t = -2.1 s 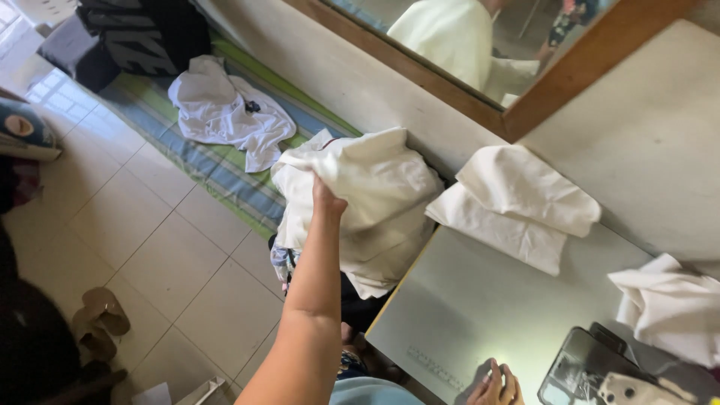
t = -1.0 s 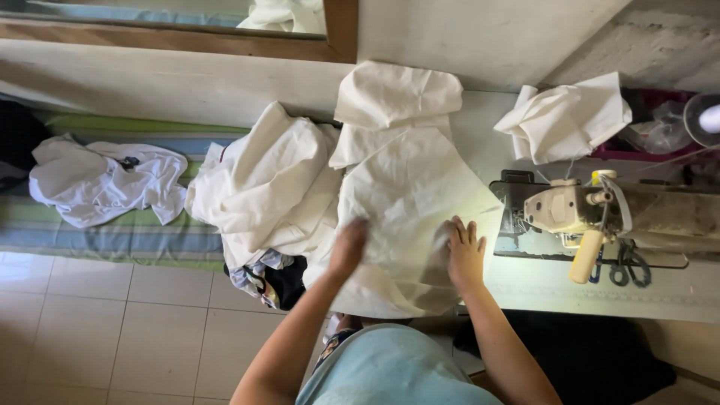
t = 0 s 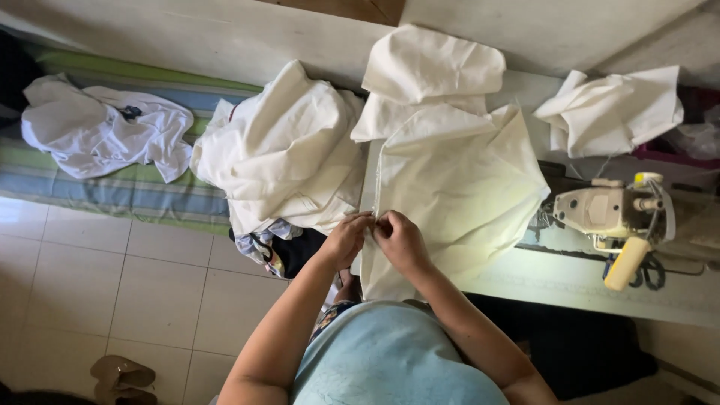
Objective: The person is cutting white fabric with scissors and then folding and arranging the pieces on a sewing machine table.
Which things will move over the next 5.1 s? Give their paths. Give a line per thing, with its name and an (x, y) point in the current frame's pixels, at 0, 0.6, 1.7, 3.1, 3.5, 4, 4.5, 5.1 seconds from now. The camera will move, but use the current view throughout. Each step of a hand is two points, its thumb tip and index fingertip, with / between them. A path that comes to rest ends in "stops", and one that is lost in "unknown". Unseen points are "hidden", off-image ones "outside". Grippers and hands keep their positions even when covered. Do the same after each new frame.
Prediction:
long white fabric piece: (452, 197) (362, 203) (475, 151) (423, 226) (441, 225) (433, 225) (427, 228) (428, 229)
left hand: (370, 216)/(373, 213) (241, 152)/(241, 150) (265, 73)/(294, 47) (359, 201)/(356, 196) (398, 162)/(391, 152) (384, 180)/(386, 160) (370, 185)/(366, 168) (367, 181)/(365, 172)
right hand: (374, 225)/(381, 225) (533, 255)/(535, 251) outside (528, 273)/(523, 277) (556, 268)/(578, 260) (574, 248)/(577, 247) (571, 251)/(578, 246) (576, 239)/(580, 238)

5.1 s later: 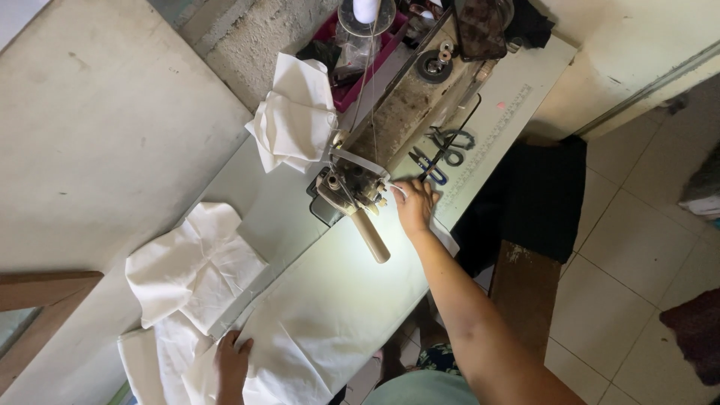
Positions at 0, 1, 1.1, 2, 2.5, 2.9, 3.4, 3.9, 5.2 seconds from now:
long white fabric piece: (315, 315) (319, 316) (318, 315) (318, 313) (326, 305) (324, 303) (319, 298) (348, 288) (342, 276)
left hand: (250, 339)/(243, 335) (252, 334)/(245, 335) (253, 333)/(247, 336) (252, 338)/(248, 339) (270, 326)/(255, 314) (219, 368)/(208, 347) (310, 319)/(303, 296) (378, 290)/(371, 266) (310, 392)/(302, 401)
right hand: (392, 190)/(393, 186) (401, 192)/(400, 188) (403, 190)/(402, 187) (397, 188)/(401, 190) (383, 218)/(388, 196) (388, 209)/(394, 188) (409, 239)/(403, 220) (377, 247)/(373, 221) (351, 280)/(339, 260)

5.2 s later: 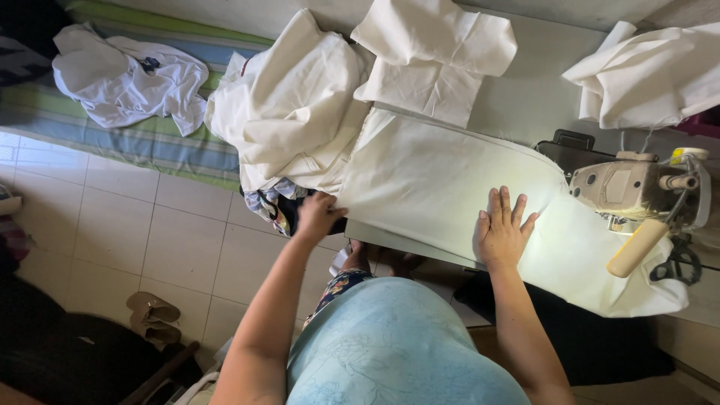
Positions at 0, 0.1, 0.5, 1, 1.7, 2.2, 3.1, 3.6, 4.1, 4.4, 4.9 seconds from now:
long white fabric piece: (478, 202) (474, 203) (476, 215) (430, 204) (462, 191) (458, 193) (456, 184) (453, 168) (458, 177) stops
left hand: (351, 216)/(338, 212) (343, 217)/(332, 214) (331, 163)/(328, 155) (270, 144)/(262, 126) (430, 265)/(448, 253) (396, 253)/(415, 241) (375, 242)/(384, 231) (358, 203)/(374, 171) (358, 203)/(375, 171) (358, 201)/(366, 168) (363, 194)/(349, 194)
right hand: (482, 214)/(494, 192) (480, 218)/(491, 196) (465, 227)/(473, 204) (454, 228)/(464, 203) (448, 199)/(456, 180) (474, 225)/(474, 214) (478, 233)/(483, 212) (479, 220)/(483, 197) (478, 223)/(481, 203) (479, 225)/(483, 204) (487, 223)/(486, 206)

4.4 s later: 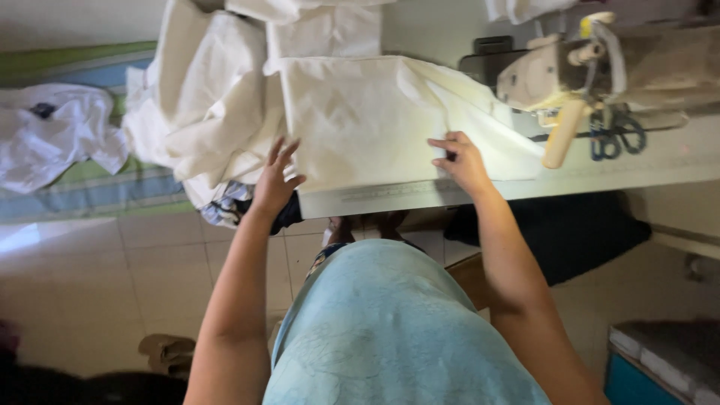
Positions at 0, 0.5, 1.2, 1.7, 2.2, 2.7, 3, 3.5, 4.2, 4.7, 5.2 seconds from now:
left hand: (304, 179)/(299, 144) (309, 171)/(295, 176) (306, 176)/(295, 155) (297, 170)/(291, 176) (309, 194)/(281, 167) (304, 196)/(304, 172) (304, 195)/(288, 172) (308, 195)/(291, 178) (301, 196)/(284, 172) (303, 197)/(283, 176) (303, 198)/(300, 174)

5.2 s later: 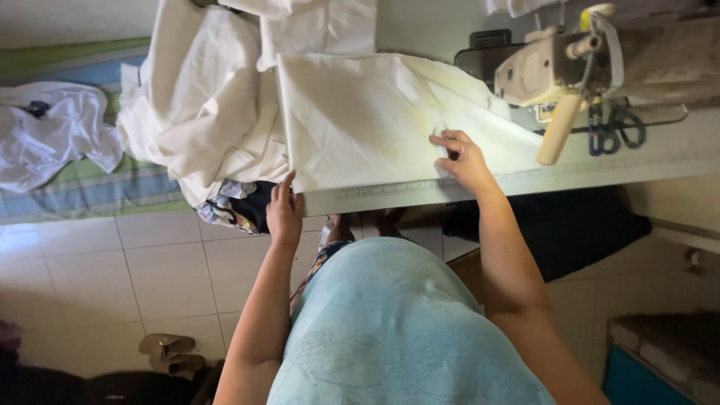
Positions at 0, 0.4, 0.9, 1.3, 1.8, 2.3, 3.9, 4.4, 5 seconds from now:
long white fabric piece: (396, 124) (393, 124) (398, 125) (398, 138) (402, 147) (394, 155) (415, 138) (410, 138) (405, 138)
large black-handled scissors: (627, 124) (627, 124) (627, 124) (627, 124) (627, 124) (627, 124) (606, 123) (631, 242) (555, 259)
left hand: (297, 197)/(294, 173) (299, 195)/(286, 170) (300, 192)/(279, 167) (339, 156)/(337, 129) (338, 167)/(333, 141) (347, 157)/(346, 134) unknown
right hand: (437, 164)/(431, 139) (437, 162)/(431, 139) (436, 164)/(432, 139) (427, 152)/(423, 137) (371, 110)/(365, 96) (471, 164)/(481, 144) (598, 147)/(608, 129) (593, 250)/(597, 249) (539, 284)/(529, 278)

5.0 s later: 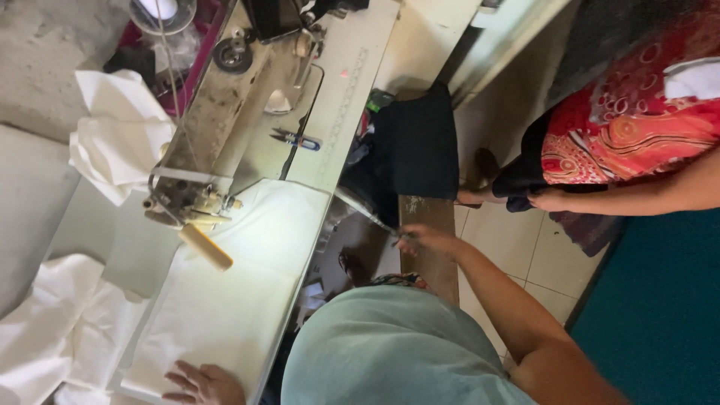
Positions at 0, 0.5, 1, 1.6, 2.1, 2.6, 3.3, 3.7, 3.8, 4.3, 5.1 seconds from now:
long white fabric piece: (231, 292) (228, 300) (224, 294) (236, 288) (234, 290) (231, 299) (228, 305) (227, 308) (228, 308) stops
large black-handled scissors: (380, 223) (370, 235) (503, 155) (366, 252) (370, 263) (330, 302) (325, 303) (312, 301) (306, 302) (288, 297) (263, 287)
left hand: (201, 368)/(193, 367) (238, 325)/(213, 314) (239, 325)/(214, 312) (247, 305)/(228, 292) (242, 305)/(224, 288) (275, 300)/(251, 281) unknown
right hand: (403, 239)/(395, 244) (386, 248)/(381, 256) (512, 152)/(493, 162) (390, 270)/(377, 253) (394, 281)/(395, 285) (354, 327)/(361, 320) (348, 329)/(357, 321) (337, 329)/(350, 318) (324, 326)/(340, 318) (304, 319)/(325, 311) (279, 309)/(302, 302)

